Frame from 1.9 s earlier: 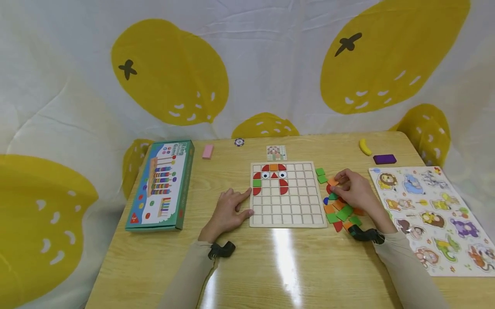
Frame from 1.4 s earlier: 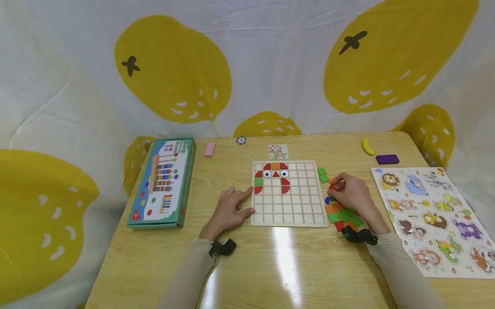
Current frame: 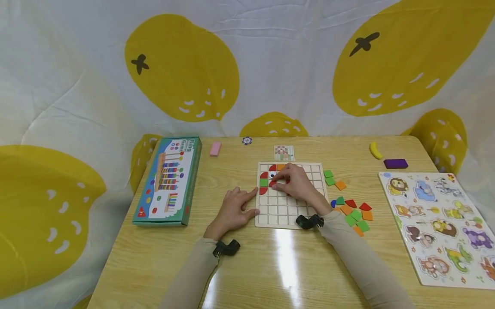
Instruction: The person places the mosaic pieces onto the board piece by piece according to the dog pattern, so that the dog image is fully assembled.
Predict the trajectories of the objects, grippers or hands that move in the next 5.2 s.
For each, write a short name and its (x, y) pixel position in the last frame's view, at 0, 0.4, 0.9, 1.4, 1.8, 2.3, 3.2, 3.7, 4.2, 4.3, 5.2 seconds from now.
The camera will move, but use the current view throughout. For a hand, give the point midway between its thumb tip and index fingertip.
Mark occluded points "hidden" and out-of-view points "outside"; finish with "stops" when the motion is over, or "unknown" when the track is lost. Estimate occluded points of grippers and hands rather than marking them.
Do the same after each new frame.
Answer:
red quarter-circle tile: (350, 203) (350, 202) (350, 200) (281, 185) (272, 192) stops
orange square tile: (340, 185) (340, 185) (340, 185) (340, 185) (340, 185) (340, 185) (340, 185) (326, 176) (282, 192) stops
right hand: (272, 184) (337, 192) (352, 200) (284, 187) (272, 191) (271, 192) (342, 188) (325, 177) (283, 193) (283, 193) (331, 169)

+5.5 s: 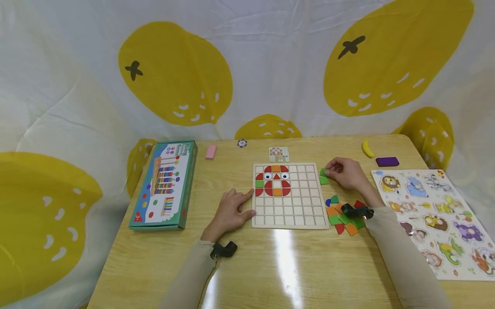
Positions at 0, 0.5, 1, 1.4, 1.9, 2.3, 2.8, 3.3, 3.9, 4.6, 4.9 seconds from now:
green square tile: (323, 172) (284, 195) (278, 201) stops
green square tile: (324, 180) (324, 180) (324, 180) (324, 181) (324, 181) (287, 204) (279, 212) stops
green square tile: (350, 212) (350, 212) (350, 212) (350, 212) (350, 212) (350, 212) (350, 212) (350, 212) (350, 212) (350, 210) (331, 193)
right hand: (327, 170) (286, 197) (279, 203) (311, 180) (328, 181) (289, 206) (280, 217) (278, 214) (345, 210) (350, 210) (327, 200)

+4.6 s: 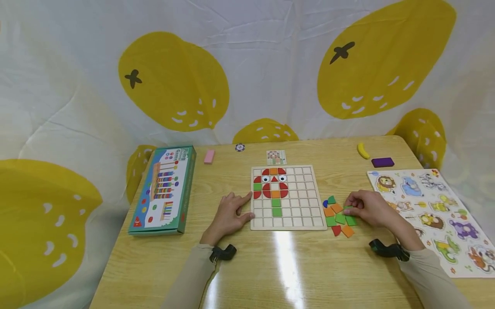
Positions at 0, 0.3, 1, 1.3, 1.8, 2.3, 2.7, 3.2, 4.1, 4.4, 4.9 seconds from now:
green square tile: (346, 210) (328, 193) (277, 220) stops
orange square tile: (329, 212) (329, 212) (329, 212) (329, 212) (329, 212) (330, 212) (330, 212) (303, 198) (285, 202) stops
right hand: (347, 210) (323, 201) (277, 226) (278, 225) (280, 224) (296, 217) (327, 215) (303, 201) (285, 204) stops

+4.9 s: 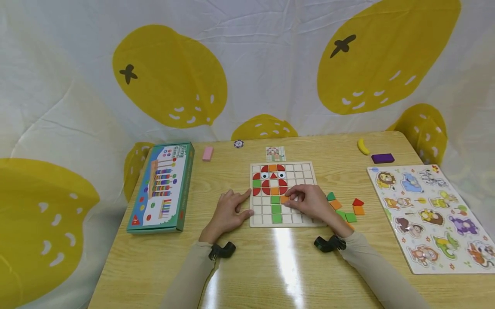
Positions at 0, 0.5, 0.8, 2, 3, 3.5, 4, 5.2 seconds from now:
orange square tile: (336, 204) (337, 205) (337, 205) (286, 207) stops
orange square tile: (359, 210) (359, 210) (359, 210) (359, 210) (358, 210) (309, 192) (294, 199) (294, 199)
orange square tile: (347, 228) (347, 228) (347, 228) (347, 228) (347, 228) (347, 228) hidden (349, 216)
right hand: (286, 202) (312, 193) (336, 204) (287, 209) (358, 213) (312, 191) (296, 200) (345, 218)

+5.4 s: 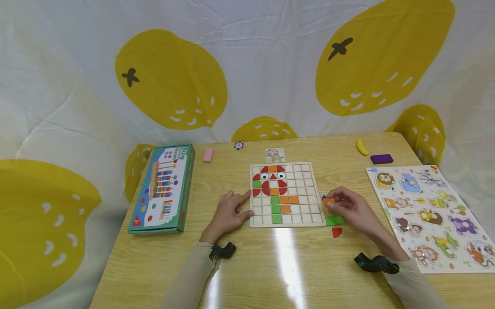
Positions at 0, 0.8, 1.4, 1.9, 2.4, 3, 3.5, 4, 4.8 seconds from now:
orange square tile: (329, 202) (296, 209) stops
teal quarter-circle tile: (330, 196) (330, 196) (330, 196) (330, 198) (313, 189) (302, 198) stops
green square tile: (330, 221) (330, 221) (330, 221) (330, 221) (330, 221) (330, 221) (330, 221) (329, 215) (305, 208)
right hand: (329, 204) (298, 211) (299, 208) (333, 197) (317, 191) (303, 201) (334, 206) (333, 216) (305, 211)

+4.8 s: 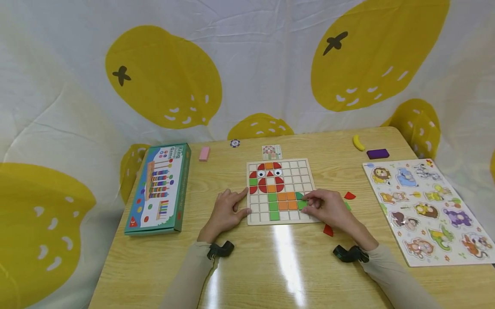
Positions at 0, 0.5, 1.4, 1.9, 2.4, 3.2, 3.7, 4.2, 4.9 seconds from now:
green square tile: (337, 215) (337, 215) (315, 205) (305, 213) stops
red quarter-circle tile: (350, 196) (350, 196) (350, 196) (350, 196) (350, 196) (349, 191) (341, 185) (291, 167) (286, 172)
right hand: (303, 208) (323, 204) (316, 207) (307, 217) (305, 216) (348, 193) (341, 187) (290, 169) (308, 177)

